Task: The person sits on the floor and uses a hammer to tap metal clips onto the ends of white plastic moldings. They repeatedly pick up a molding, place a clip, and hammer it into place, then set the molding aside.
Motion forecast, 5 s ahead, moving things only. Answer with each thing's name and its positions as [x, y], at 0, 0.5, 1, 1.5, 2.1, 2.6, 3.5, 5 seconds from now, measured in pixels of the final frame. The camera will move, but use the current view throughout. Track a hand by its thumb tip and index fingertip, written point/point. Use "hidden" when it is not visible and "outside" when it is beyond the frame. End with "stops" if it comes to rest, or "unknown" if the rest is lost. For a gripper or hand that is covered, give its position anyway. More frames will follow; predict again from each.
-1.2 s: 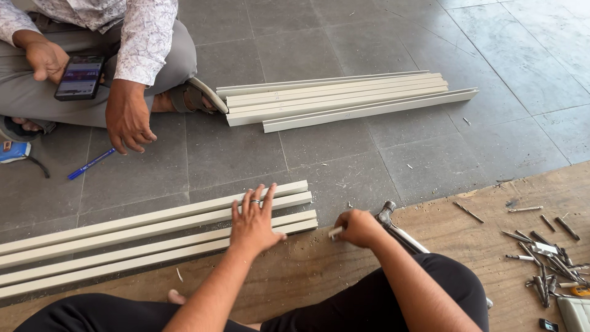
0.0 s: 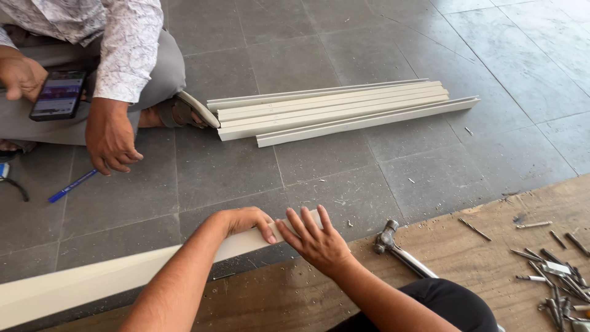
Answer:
bundle of long white plastic moldings: [161, 267] [144, 270] [144, 264] [160, 248] [174, 242] [184, 236] [185, 238] [179, 239]
left hand: [268, 242]/[274, 235] [259, 271]/[259, 221] [255, 271]/[254, 221] [250, 252]/[239, 210] [253, 247]/[237, 206] [300, 235]/[285, 193] stops
right hand: [298, 241]/[278, 220] [309, 232]/[289, 208] [313, 249]/[295, 214] [314, 239]/[314, 194] [341, 203]/[337, 195] [326, 210]/[324, 205] [335, 200]/[336, 198] [319, 198]/[323, 199]

